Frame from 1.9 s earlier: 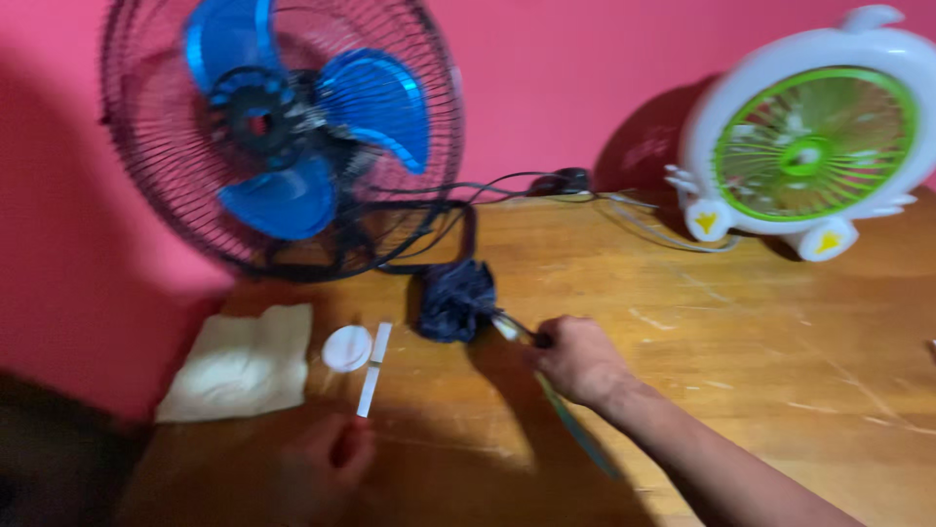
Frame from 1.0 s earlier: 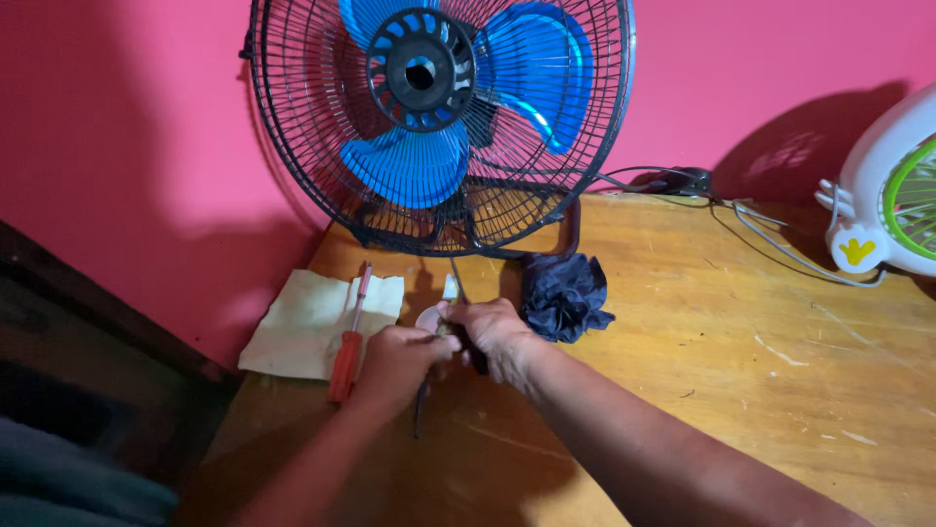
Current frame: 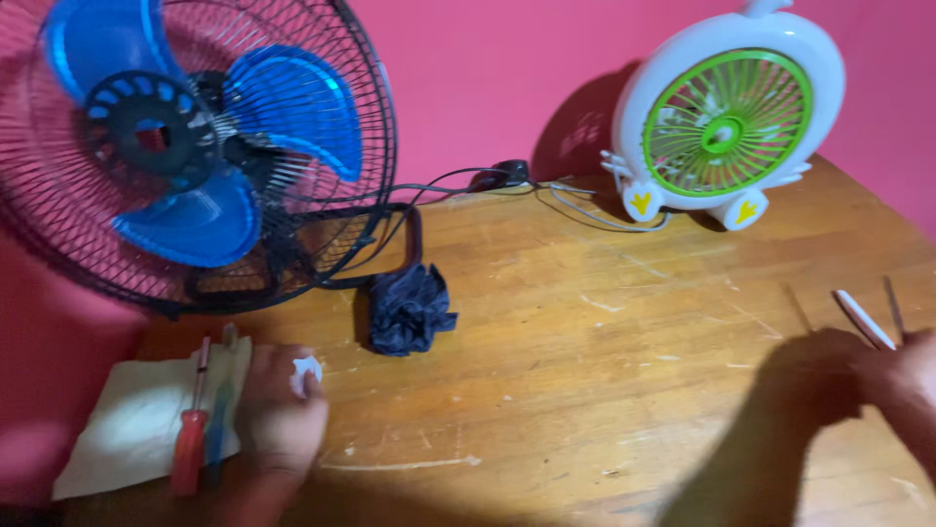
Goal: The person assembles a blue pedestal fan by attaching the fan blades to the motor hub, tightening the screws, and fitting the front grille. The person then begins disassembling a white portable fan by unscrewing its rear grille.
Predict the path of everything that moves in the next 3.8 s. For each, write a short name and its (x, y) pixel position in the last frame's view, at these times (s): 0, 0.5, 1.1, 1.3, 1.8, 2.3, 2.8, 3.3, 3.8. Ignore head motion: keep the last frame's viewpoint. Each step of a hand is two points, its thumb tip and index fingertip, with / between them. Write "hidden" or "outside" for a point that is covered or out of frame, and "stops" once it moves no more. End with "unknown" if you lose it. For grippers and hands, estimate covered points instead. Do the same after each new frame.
pink and white toothbrush: (869, 325) (542, 361) (122, 420) (107, 413) (174, 425) hidden hidden hidden hidden
black screwdriver: (899, 325) (562, 335) (449, 346) (475, 336) (730, 254) outside (851, 100) (805, 261) (763, 407)
white and green portable fan: (727, 126) (727, 126) (727, 126) (727, 126) (727, 126) (762, 76) outside (663, 296) (628, 378)
left hand: (306, 373)/(304, 352) (515, 384)/(513, 345) (145, 441)/(131, 433) (142, 448)/(128, 442) (374, 338)/(372, 332) (562, 156)/(558, 176) (569, 135)/(591, 189) (512, 301)/(533, 307) (501, 276)/(517, 288)
right hand: (830, 342)/(868, 338) (576, 361)/(572, 351) (465, 372)/(454, 364) (485, 367)/(478, 357) (698, 263)/(712, 256) (779, 76)/(805, 6) (799, 161)/(838, 108) (677, 429)/(671, 390) (730, 394)/(723, 414)

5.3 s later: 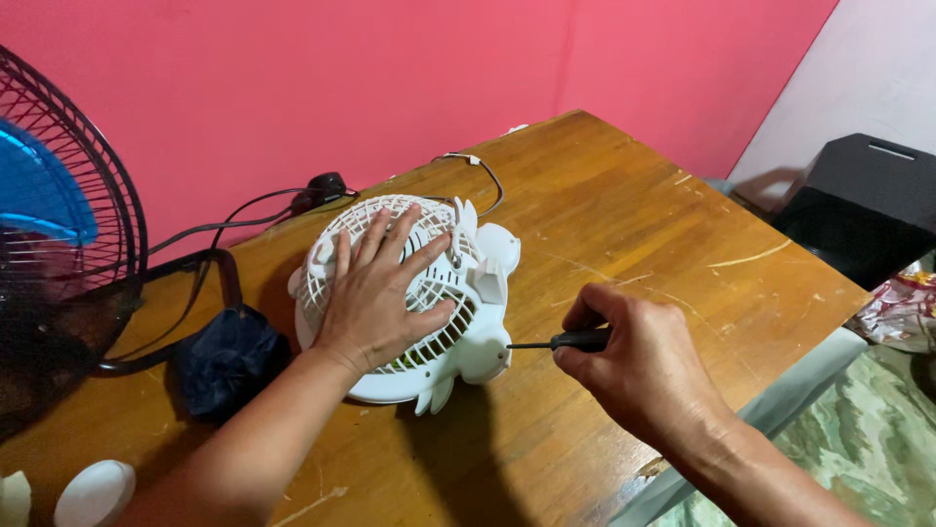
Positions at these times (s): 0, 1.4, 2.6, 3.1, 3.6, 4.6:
black screwdriver: (563, 343) (541, 287) (522, 263) (529, 269) (529, 272) (499, 234)
white and green portable fan: (395, 300) (402, 286) (398, 290) (402, 287) (400, 281) (368, 282)
left hand: (453, 311)/(449, 238) (491, 279)/(454, 206) (482, 271)/(439, 202) (471, 262)/(438, 198) (472, 252)/(440, 191) (451, 237)/(423, 201)
right hand: (556, 348)/(575, 327) (540, 292)/(545, 273) (513, 259)/(511, 230) (532, 248)/(524, 232) (529, 215)/(541, 214) (500, 212)/(502, 185)

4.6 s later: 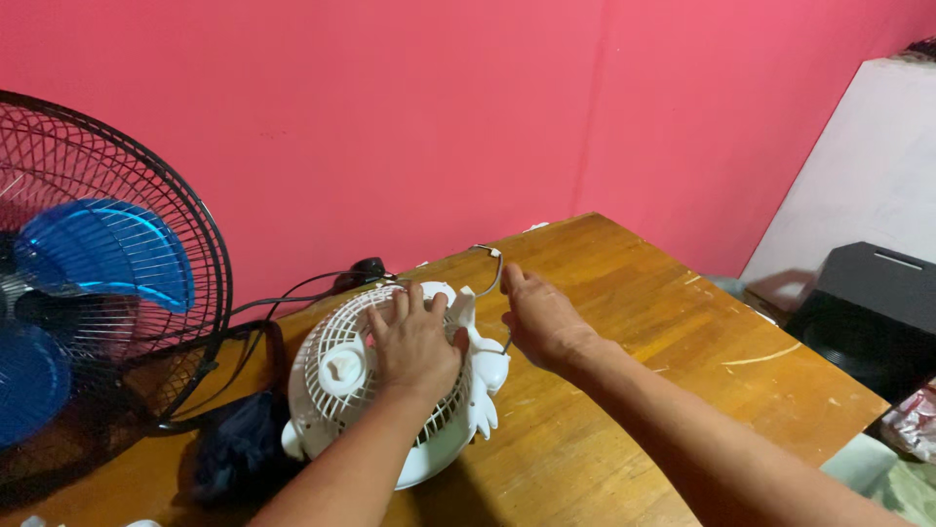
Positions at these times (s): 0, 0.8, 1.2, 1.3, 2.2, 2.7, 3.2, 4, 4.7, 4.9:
black screwdriver: (510, 335) (494, 332) (494, 332) (492, 339) (493, 333) (494, 330) (491, 335) (493, 335) (494, 331) hidden
right hand: (511, 315)/(514, 290) (499, 299)/(485, 285) (497, 286)/(501, 274) (493, 297)/(490, 277) (494, 298)/(492, 283) (494, 290)/(502, 285) (480, 293)/(492, 271) (485, 297)/(508, 282) (504, 298)/(485, 282) (491, 300)/(484, 286)

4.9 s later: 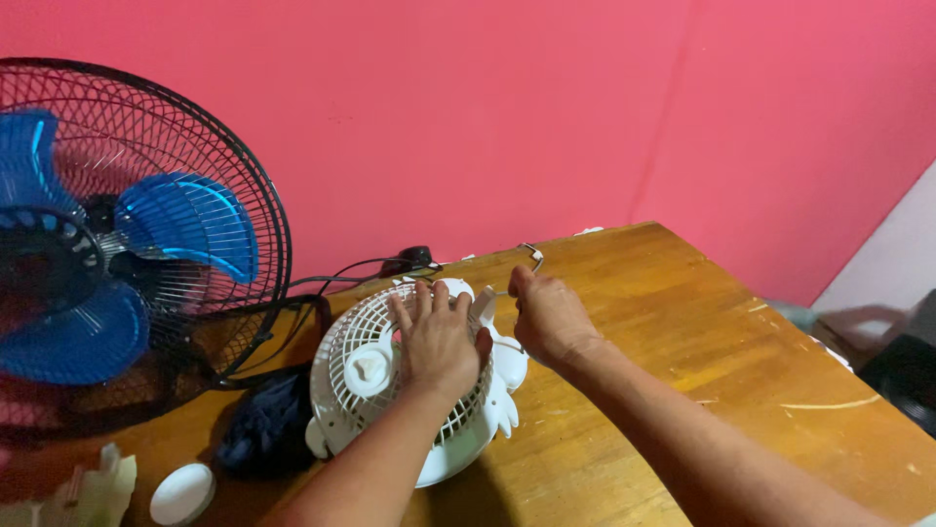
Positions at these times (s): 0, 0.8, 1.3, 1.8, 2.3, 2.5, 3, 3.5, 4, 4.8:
left hand: (483, 333)/(461, 297) (481, 330)/(452, 296) (495, 349)/(459, 297) (494, 342)/(457, 292) stops
right hand: (524, 306)/(518, 290) (512, 304)/(528, 277) (523, 310)/(515, 290) (513, 303)/(510, 284) (524, 288)/(539, 278) (536, 300)/(518, 274) (532, 305)/(529, 287) (530, 294)/(533, 285) (517, 299)/(533, 291) (531, 288)/(536, 271)

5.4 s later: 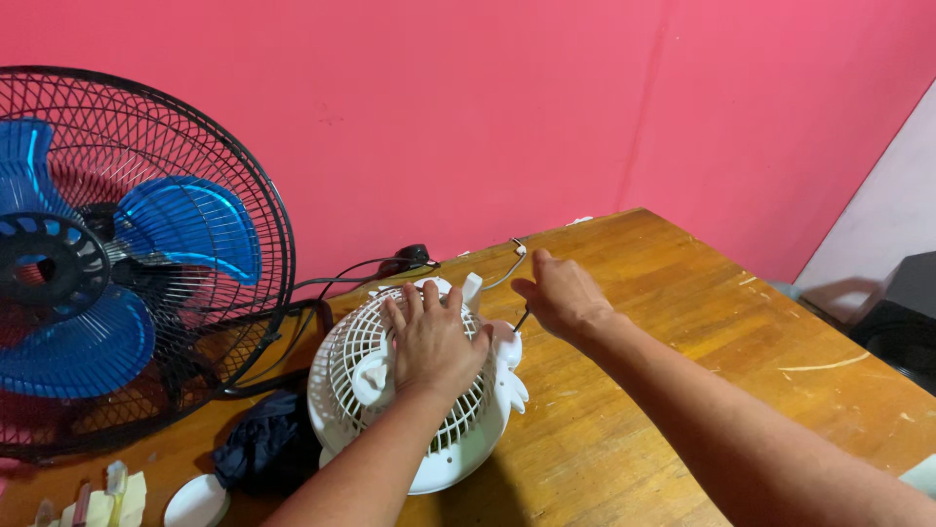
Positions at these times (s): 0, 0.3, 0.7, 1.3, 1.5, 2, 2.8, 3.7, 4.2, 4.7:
black screwdriver: (526, 312) (541, 287) (565, 336) (548, 339) (540, 336) (533, 327) (536, 319) (524, 369) (506, 365) (500, 366)
white and green portable fan: (411, 386) (415, 382) (418, 374) (422, 356) (420, 357) (418, 353) (432, 341) (417, 350) stops
left hand: (492, 330)/(455, 289) (493, 326)/(460, 278) (489, 323)/(455, 282) (489, 315)/(459, 272) (487, 314)/(458, 271) (486, 311)/(457, 268) (496, 302)/(467, 265) (459, 336)/(445, 277) (458, 335)/(440, 275) (469, 330)/(443, 272)
right hand: (521, 289)/(539, 277) (551, 289)/(558, 271) (575, 330)/(583, 319) (555, 335)/(565, 321) (545, 329)/(557, 318) (535, 312)/(548, 304) (533, 303)/(549, 299) (516, 356)/(534, 346) (504, 353)/(519, 343) (496, 355)/(511, 342)

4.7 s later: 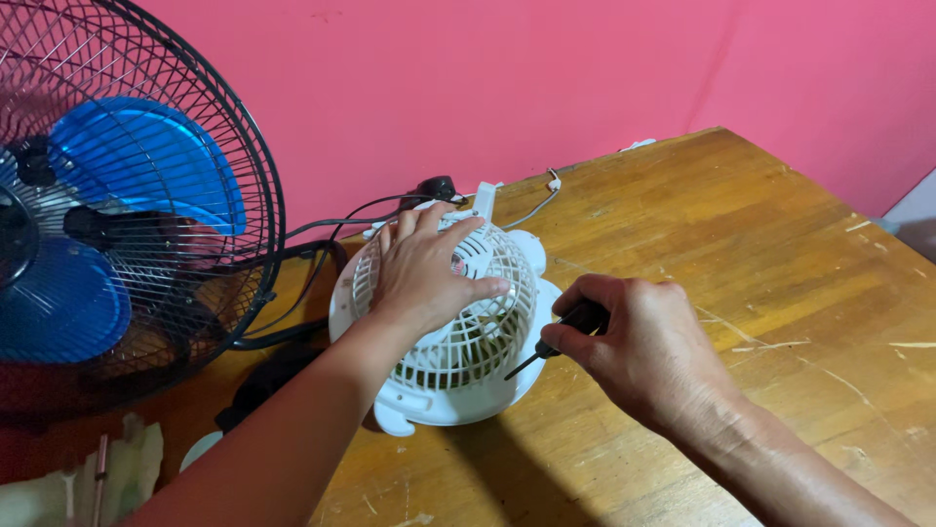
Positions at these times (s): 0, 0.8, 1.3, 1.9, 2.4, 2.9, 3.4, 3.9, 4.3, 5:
left hand: (508, 293)/(479, 221) (495, 295)/(458, 217) (499, 277)/(441, 217) (500, 264)/(436, 217) (503, 261)/(438, 216) (496, 260)/(459, 211) (495, 263)/(479, 218) (531, 315)/(478, 218) (527, 304)/(474, 215) (520, 283)/(468, 214)
right hand: (544, 334)/(564, 316) (552, 334)/(572, 308) (555, 326)/(575, 310) (549, 327)/(574, 312) (553, 321)/(580, 313) (553, 312)/(586, 300) (521, 314)/(536, 289) (556, 312)/(539, 298) (558, 302)/(573, 269) (522, 277)/(541, 270)

